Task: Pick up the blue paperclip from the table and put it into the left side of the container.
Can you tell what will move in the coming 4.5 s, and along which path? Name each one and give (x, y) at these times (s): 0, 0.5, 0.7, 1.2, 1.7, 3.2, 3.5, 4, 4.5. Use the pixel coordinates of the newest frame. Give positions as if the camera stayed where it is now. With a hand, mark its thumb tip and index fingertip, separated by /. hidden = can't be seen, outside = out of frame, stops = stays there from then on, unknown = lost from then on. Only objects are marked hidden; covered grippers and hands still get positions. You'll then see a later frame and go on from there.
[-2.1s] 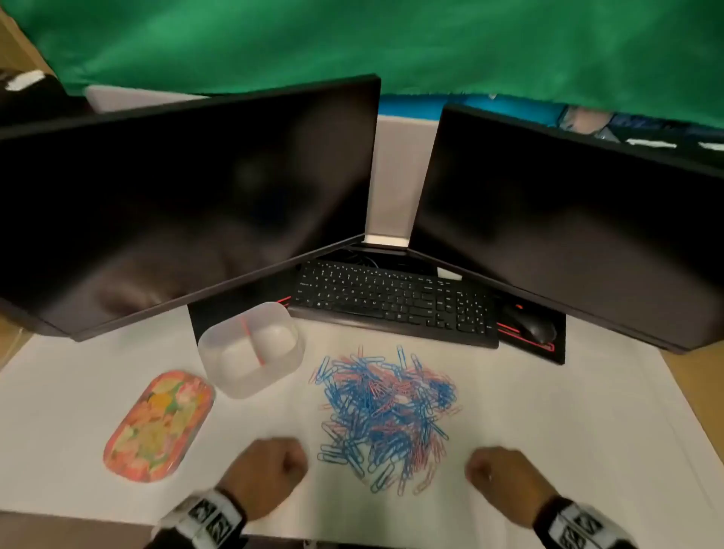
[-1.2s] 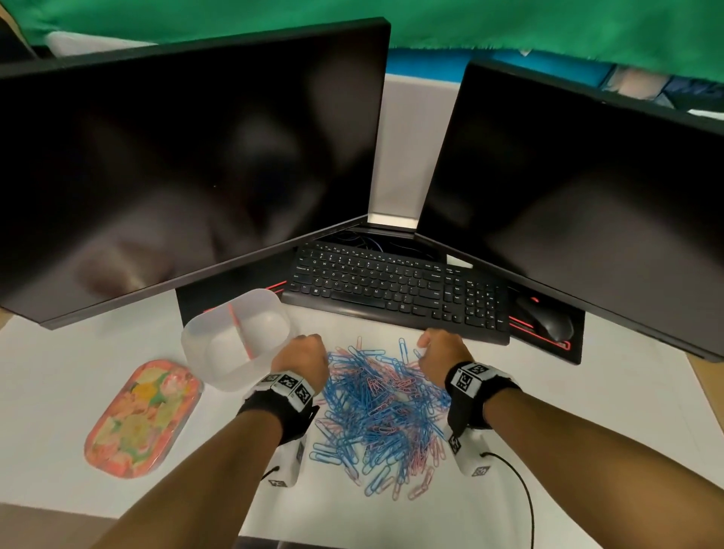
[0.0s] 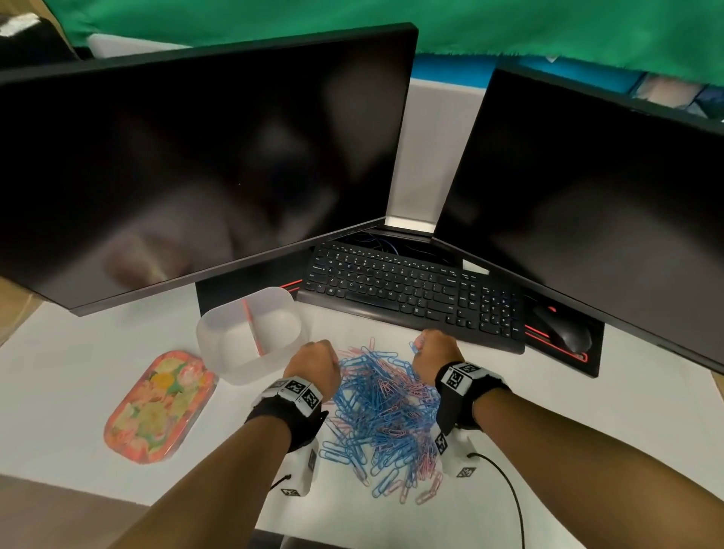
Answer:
bunch of blue paperclips: hidden (328, 359) (300, 359) (205, 313) (225, 351) stops
bunch of blue paperclips: (397, 352) (371, 356) (360, 357) (279, 324) hidden (249, 354) stops
left hand: (333, 359)/(333, 360) (316, 360)/(335, 354) (291, 357)/(311, 353) (204, 307)/(220, 308) (210, 314)/(221, 315) (321, 386)/(331, 387) (317, 384)/(327, 373) (325, 369)/(324, 375) (341, 378)/(338, 380)
right hand: (425, 356)/(420, 357) (394, 350)/(392, 363) (349, 345)/(343, 355) (258, 312)/(249, 321) (241, 318)/(232, 320) (395, 353)/(379, 352) (398, 359)/(384, 352) (416, 342)/(413, 348) (422, 372)/(416, 365)

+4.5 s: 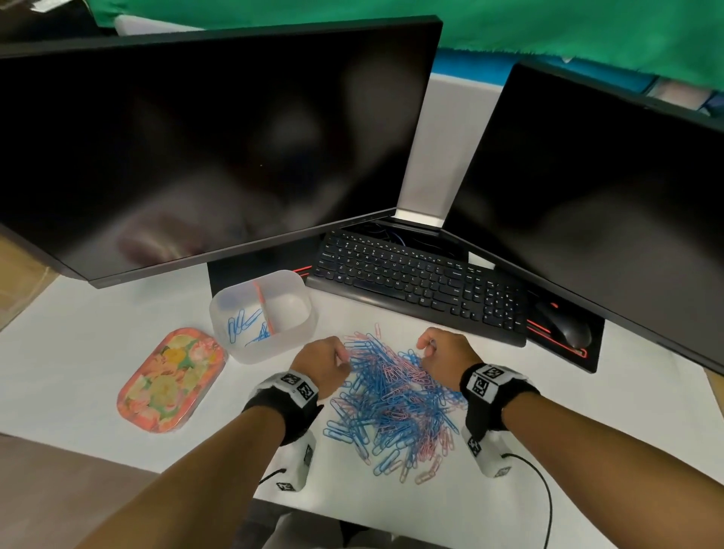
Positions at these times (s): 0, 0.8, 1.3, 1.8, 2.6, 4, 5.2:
bunch of blue paperclips: (427, 344) (430, 354) (427, 357) (419, 353) (270, 311) hidden hidden
bunch of blue paperclips: hidden hidden hidden (325, 367) (226, 322) hidden hidden
left hand: (347, 361)/(344, 363) (317, 359)/(330, 353) (338, 377)/(336, 375) (337, 373)/(338, 376) (228, 281)/(241, 289) (338, 404)/(337, 402) (346, 435)/(333, 424)
right hand: (426, 360)/(420, 352) (428, 346)/(429, 352) (411, 335)/(411, 349) (402, 334)/(404, 348) (257, 300)/(249, 301) (358, 423)/(361, 420) (370, 425)/(360, 421)

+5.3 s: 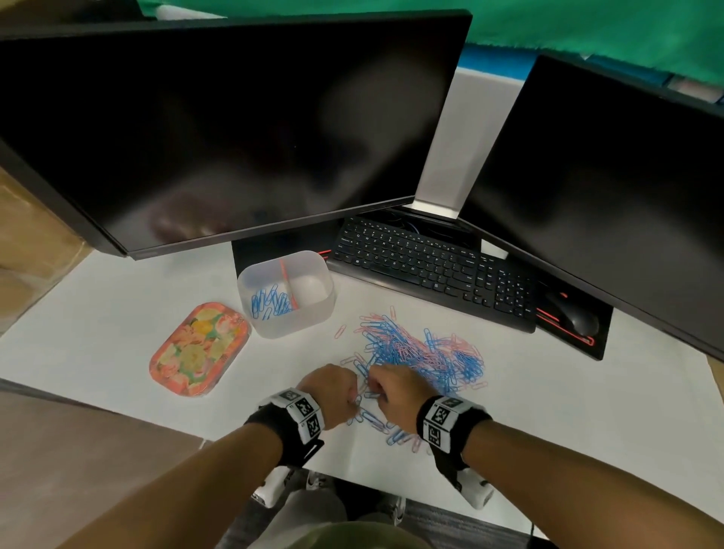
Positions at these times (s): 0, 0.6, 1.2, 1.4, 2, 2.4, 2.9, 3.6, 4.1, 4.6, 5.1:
bunch of blue paperclips: hidden hidden (335, 314) (299, 294) hidden hidden hidden hidden hidden hidden hidden
left hand: (357, 404)/(352, 397) (348, 372)/(351, 371) (290, 282)/(296, 281) (266, 260)/(274, 267) (298, 287)/(310, 290) (346, 382)/(358, 379) (343, 398)/(348, 395) (343, 384)/(341, 384) (341, 357)/(359, 347) (358, 367)/(366, 364) (351, 351)/(359, 350)
right hand: (388, 396)/(377, 393) (382, 371)/(372, 377) (318, 304)/(314, 308) (290, 286)/(283, 287) (328, 287)/(311, 293) (393, 369)/(385, 375) (370, 410)/(373, 406) (375, 397)/(368, 389) (400, 370)/(389, 369) (456, 349)/(450, 347) (430, 329)/(430, 324)

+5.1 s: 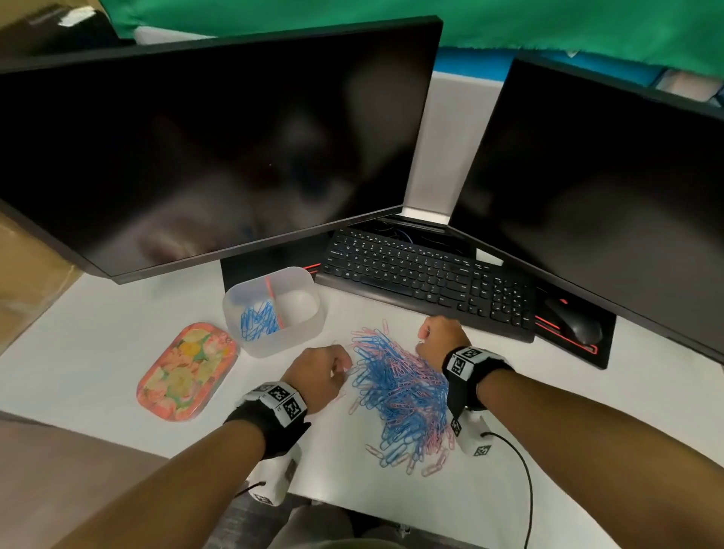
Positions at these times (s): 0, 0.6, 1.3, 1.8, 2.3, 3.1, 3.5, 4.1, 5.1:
left hand: (340, 369)/(349, 367) (326, 343)/(333, 342) (252, 285)/(258, 294) (263, 351)/(265, 364) (360, 386)/(367, 390) (391, 413)/(390, 416) (383, 404)/(390, 399) (367, 384)/(374, 374) (374, 414)/(375, 411)
right hand: (423, 343)/(423, 337) (414, 334)/(408, 338) (285, 302)/(285, 306) (277, 294)/(268, 291) (435, 373)/(424, 380) (464, 410)/(452, 405) (478, 408)/(463, 403) (456, 416)/(453, 410) (462, 398)/(456, 402)

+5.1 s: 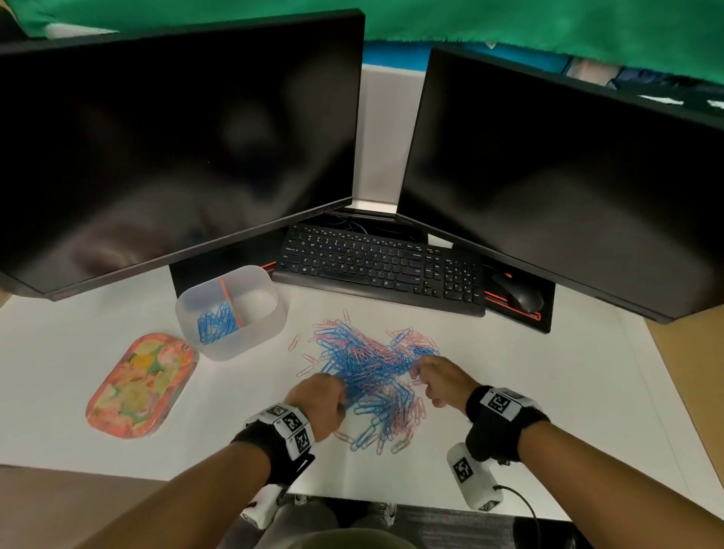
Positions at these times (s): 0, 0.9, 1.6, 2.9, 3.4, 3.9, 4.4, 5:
left hand: (341, 401)/(342, 399) (200, 313)/(209, 308) (192, 296)/(203, 298) (315, 385)/(324, 379) (310, 364)/(316, 370) (327, 383)/(331, 381) (313, 382)/(317, 384) (295, 344)/(305, 349)
right hand: (423, 374)/(418, 378) (296, 311)/(294, 313) (225, 280)/(217, 284) (370, 426)/(350, 422) (388, 385)/(385, 394) (374, 406)/(364, 402) (372, 397)/(363, 399) (359, 365)/(350, 360)

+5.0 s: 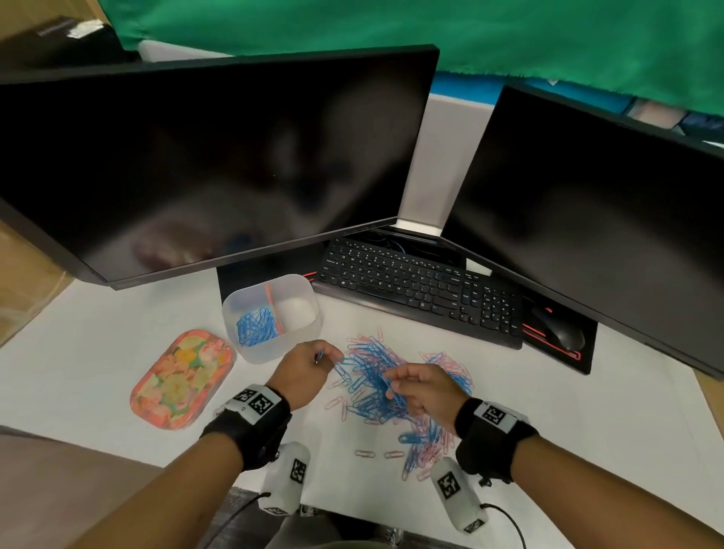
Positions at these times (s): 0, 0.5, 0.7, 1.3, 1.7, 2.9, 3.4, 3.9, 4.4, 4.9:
bunch of blue paperclips: (320, 358) (226, 287) hidden hidden hidden hidden hidden hidden hidden hidden
bunch of blue paperclips: (390, 391) (358, 355) (337, 346) hidden hidden hidden hidden hidden hidden hidden
bunch of blue paperclips: hidden hidden hidden hidden hidden hidden hidden hidden (341, 380) (263, 326)
left hand: (331, 356)/(342, 363) (238, 289)/(253, 291) (237, 298)/(247, 301) (227, 323)/(238, 323) (239, 338)/(247, 344) (349, 401)/(360, 398) (359, 395)/(364, 398) (356, 406)/(360, 410) (342, 389)/(352, 386) (267, 295)/(277, 304)
right hand: (393, 385)/(384, 379) (359, 355)/(340, 352) (336, 344)/(320, 343) (270, 304)/(258, 300) (263, 294)/(260, 291) (411, 421)/(397, 420) (419, 412)/(415, 418) (415, 424)/(401, 421) (408, 420)/(397, 417) (360, 368)/(352, 381)

